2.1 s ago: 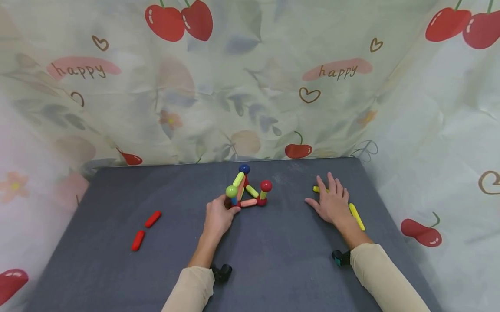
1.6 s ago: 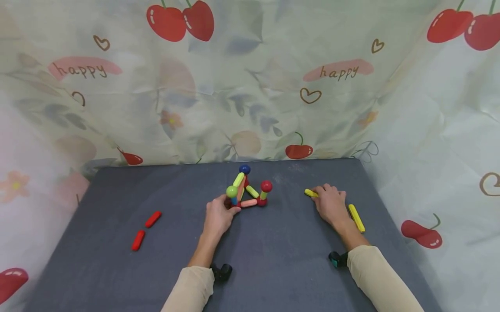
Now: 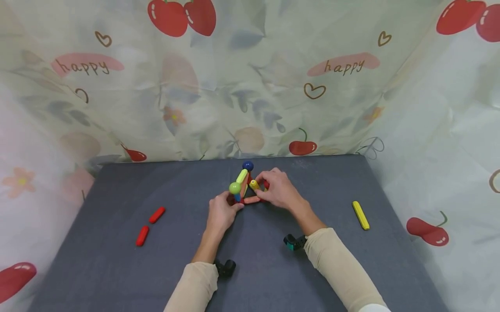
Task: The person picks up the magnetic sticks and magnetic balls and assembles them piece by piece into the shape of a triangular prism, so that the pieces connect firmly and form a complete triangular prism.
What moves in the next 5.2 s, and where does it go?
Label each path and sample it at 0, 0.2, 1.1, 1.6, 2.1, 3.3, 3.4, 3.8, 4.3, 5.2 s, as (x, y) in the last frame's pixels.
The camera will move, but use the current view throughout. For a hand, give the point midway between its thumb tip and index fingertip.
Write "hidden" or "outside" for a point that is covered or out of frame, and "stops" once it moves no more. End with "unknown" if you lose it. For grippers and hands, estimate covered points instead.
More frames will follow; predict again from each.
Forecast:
long yellow magnetic stick: (255, 186) (254, 188) (251, 193) (254, 193) (253, 193) (255, 194) (255, 194) (257, 194) (257, 195) (244, 196)
short red magnetic stick: (157, 215) (157, 215) (157, 215) (157, 215) hidden (253, 182) (253, 182) (255, 186) (254, 187) (246, 190)
left hand: (241, 197) (241, 198) (242, 197) (238, 195) (167, 201) (255, 182) (256, 182) (257, 185) (255, 184) (247, 197)
right hand: (256, 187) (254, 188) (255, 186) (262, 195) (263, 197) (261, 196) (261, 196) (262, 195) (261, 194) (268, 191)

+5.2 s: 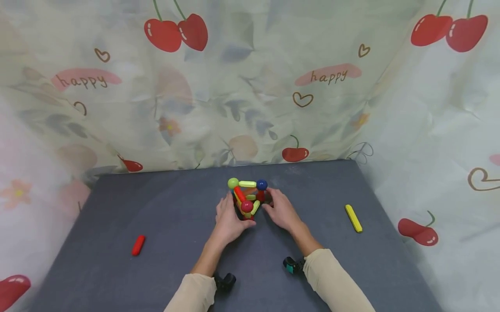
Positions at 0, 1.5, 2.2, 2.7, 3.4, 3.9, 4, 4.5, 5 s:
magnetic stick-and-ball structure: (248, 197) (241, 191) (241, 191) (240, 191) (238, 190) (237, 191) (237, 191) (238, 190) (242, 191)
long yellow magnetic stick: (354, 218) (347, 210) (301, 186) (247, 171) (242, 195) stops
short red magnetic stick: (240, 195) (233, 182) stops
left hand: (242, 203) (234, 203) (234, 203) (234, 203) (234, 204) (234, 204) (234, 203) (234, 203) (230, 202)
right hand: (262, 196) (341, 206) (297, 185) (248, 172) (239, 195) (239, 196) (239, 196) (240, 192) (252, 200)

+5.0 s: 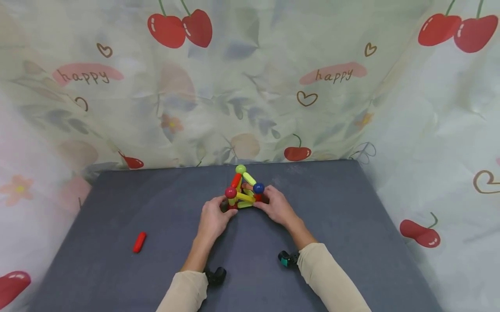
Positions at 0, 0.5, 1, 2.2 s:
left hand: (231, 201) (158, 213) (147, 229) unknown

